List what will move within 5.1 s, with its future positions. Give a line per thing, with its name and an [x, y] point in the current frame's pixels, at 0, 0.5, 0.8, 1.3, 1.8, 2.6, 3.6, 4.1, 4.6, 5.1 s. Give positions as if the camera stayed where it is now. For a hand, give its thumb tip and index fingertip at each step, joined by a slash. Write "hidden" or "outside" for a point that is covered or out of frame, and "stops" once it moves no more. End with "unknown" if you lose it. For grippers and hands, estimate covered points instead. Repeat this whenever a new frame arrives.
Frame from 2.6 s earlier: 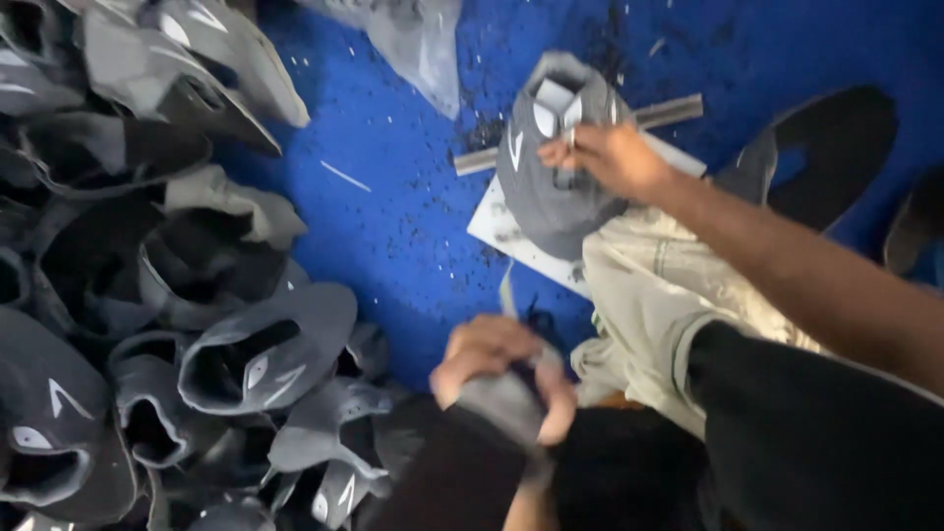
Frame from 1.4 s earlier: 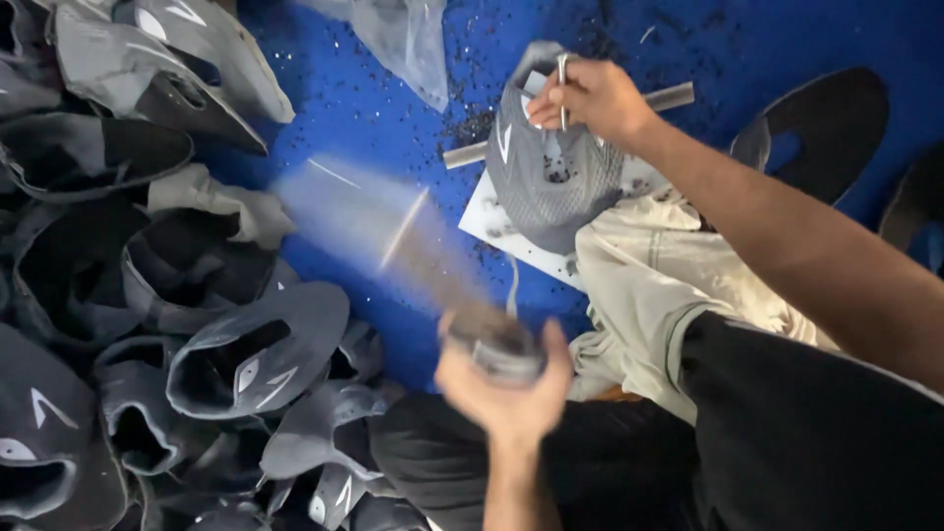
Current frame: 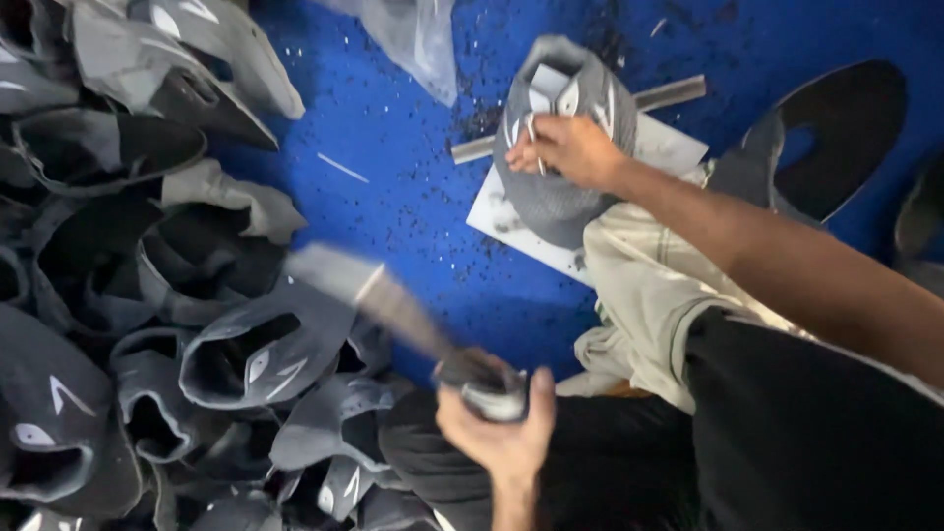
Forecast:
grey shoe upper: [814, 145] [814, 145] [814, 145] [814, 145] [814, 145] [814, 145] [808, 42] [582, 98] [567, 164] [557, 158]
flat metal bar with wrapped handle: [435, 347] [517, 273] [475, 427] [449, 428] [432, 432] [528, 233] [553, 406] stops
small metal hole punch: [535, 145] [532, 156] [536, 145] [533, 125] [538, 111] [559, 95] hidden hidden hidden hidden
left hand: [541, 368]/[491, 362] [557, 305]/[528, 300] [538, 328]/[503, 336] [535, 325]/[481, 330] [516, 329]/[466, 337] [567, 283]/[536, 270] [367, 308]/[360, 253] [484, 144]/[484, 125] [529, 245]/[541, 205] [560, 277]/[558, 223]
right hand: [527, 148]/[525, 152] [533, 163]/[519, 161] [532, 152]/[525, 157] [527, 130]/[525, 136] [529, 115]/[526, 120] [560, 104]/[538, 98] [696, 227]/[701, 172] [580, 115]/[593, 73] [632, 192]/[583, 150] [649, 227]/[597, 180]

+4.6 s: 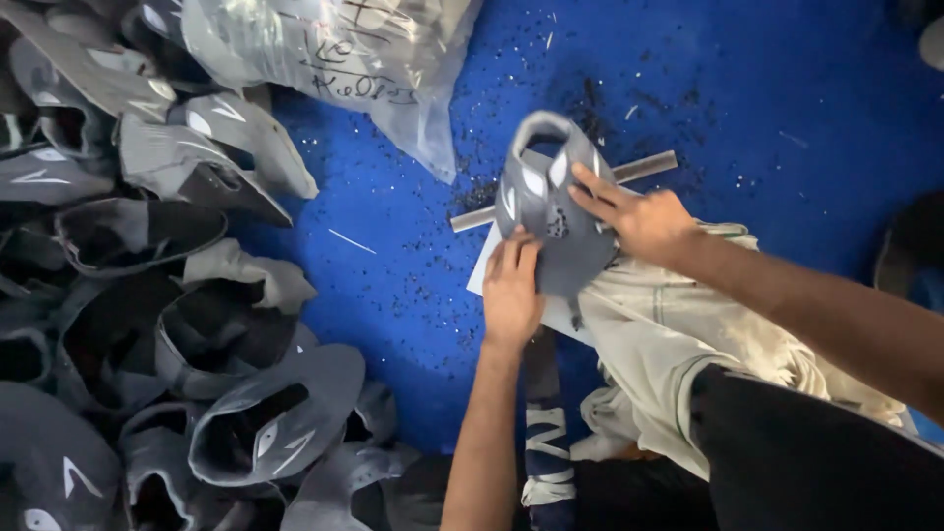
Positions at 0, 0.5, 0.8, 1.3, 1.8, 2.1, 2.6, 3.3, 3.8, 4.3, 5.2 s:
flat metal bar with wrapped handle: [546, 428] [546, 428] [546, 428] [543, 403] [460, 482] [534, 313] [486, 448] [532, 294] [483, 415] [434, 498] [436, 504]
small metal hole punch: hidden hidden hidden [564, 183] [567, 209] [575, 177] [556, 191] [555, 192] [553, 172] [550, 135] [529, 186]
left hand: [529, 279]/[538, 241] [561, 308]/[556, 257] [566, 323]/[567, 279] [578, 427]/[523, 386] [566, 404]/[515, 400] [579, 349]/[549, 336] [519, 343]/[520, 346] [570, 313]/[537, 309] [558, 328]/[529, 325] [534, 388]/[472, 392] [516, 427]/[456, 415]
right hand: [624, 225]/[574, 188] [643, 257]/[589, 215] [616, 216]/[598, 195] [556, 184]/[555, 184] [570, 213]/[553, 213] [569, 186]/[562, 191] [554, 193]/[558, 203] [554, 193]/[539, 185] [554, 175]/[539, 175] [547, 137]/[540, 143] [526, 191]/[521, 198]

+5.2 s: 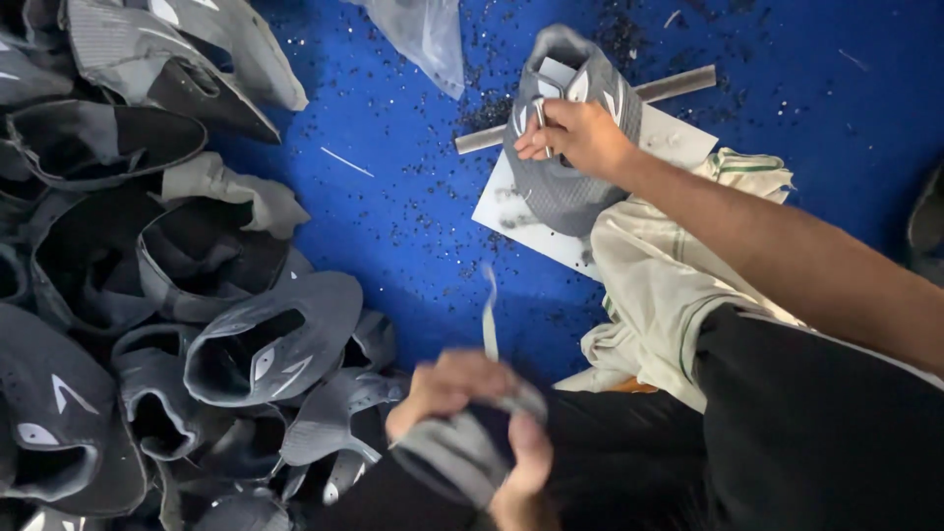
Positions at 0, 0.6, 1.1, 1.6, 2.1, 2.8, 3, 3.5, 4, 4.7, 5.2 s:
flat metal bar with wrapped handle: [443, 472] [457, 438] [442, 438] [355, 402] [424, 279] [533, 339] stops
small metal hole punch: [543, 128] [546, 123] [543, 103] [540, 83] [547, 67] [695, 20] [661, 72] [735, 96] [721, 111] hidden hidden
grey cone-shaped spool: hidden hidden hidden hidden hidden hidden outside outside outside outside [727, 193]
left hand: [526, 388]/[461, 374] [543, 328]/[491, 329] [545, 311]/[499, 320] [537, 307]/[497, 306] [535, 308]/[500, 313] [517, 363]/[503, 359] [493, 189]/[482, 199] [471, 190]/[434, 167] [506, 185]/[488, 173] [518, 185]/[491, 168] [665, 235]/[627, 195]
right hand: [538, 134]/[533, 142] [540, 130]/[534, 137] [534, 109]/[528, 115] [533, 84]/[527, 92] [540, 52]/[532, 64] [672, 37]/[655, 28] [633, 74]/[626, 76] [715, 105]/[704, 101] [712, 117]/[700, 108] outside [743, 138]/[739, 124]

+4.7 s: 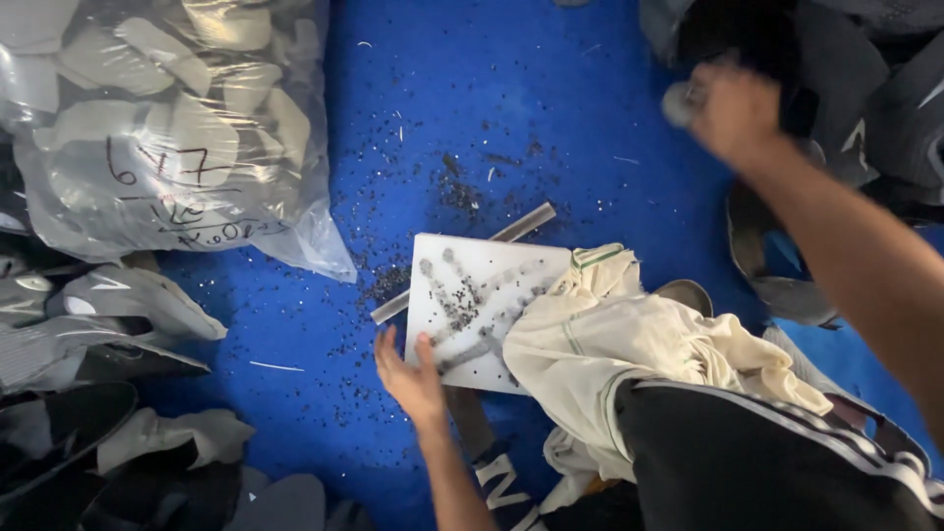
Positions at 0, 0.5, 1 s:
grey cone-shaped spool: [684, 103] [524, 350] outside
left hand: [427, 335]/[399, 329] [547, 348]/[502, 327] [475, 480]/[429, 478]
right hand: [695, 114]/[699, 85] [567, 253]/[560, 242] [623, 142]/[628, 124]

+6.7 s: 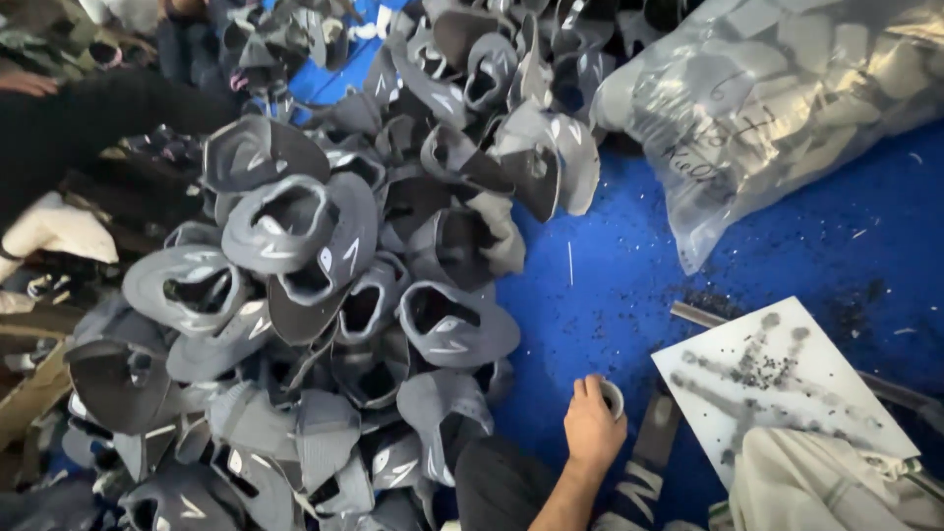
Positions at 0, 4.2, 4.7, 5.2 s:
grey cone-shaped spool: [609, 400] [553, 367] [573, 391] hidden
left hand: [618, 412]/[600, 382] [577, 380]/[538, 365] [581, 409]/[554, 385] [615, 493]/[590, 433]

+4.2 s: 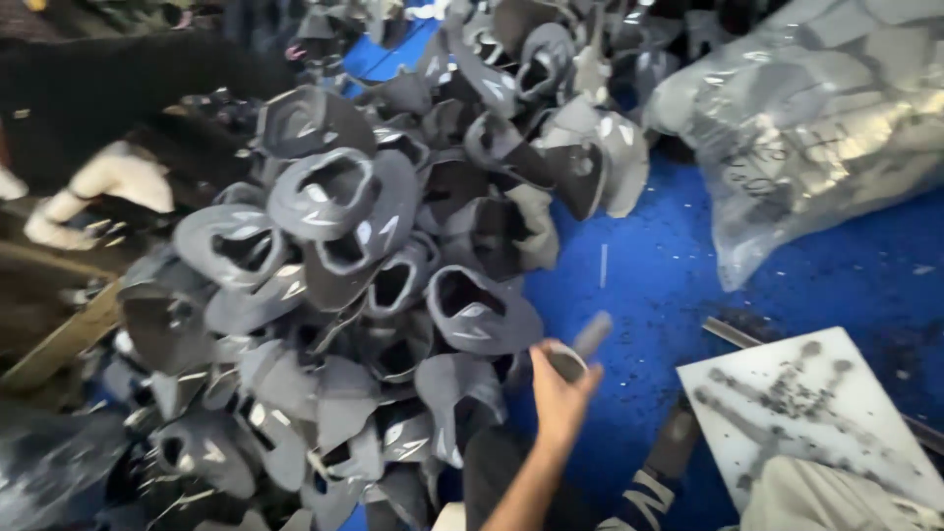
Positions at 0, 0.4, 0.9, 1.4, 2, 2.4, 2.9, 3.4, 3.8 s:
grey shoe upper: hidden hidden hidden outside outside outside [819, 369] [849, 361] [818, 386]
white square cutting board: [804, 428] [804, 428] [804, 428] [804, 428] [828, 418] [843, 406] outside stops
grey cone-shaped spool: [575, 351] [590, 379] hidden hidden hidden hidden hidden hidden hidden
left hand: [598, 368]/[560, 347] [596, 397]/[572, 371] [620, 483]/[602, 422] outside/[620, 481] [739, 376]/[728, 341] [762, 365]/[745, 326] [774, 332]/[764, 326] [769, 361]/[814, 360] [758, 441]/[799, 422]

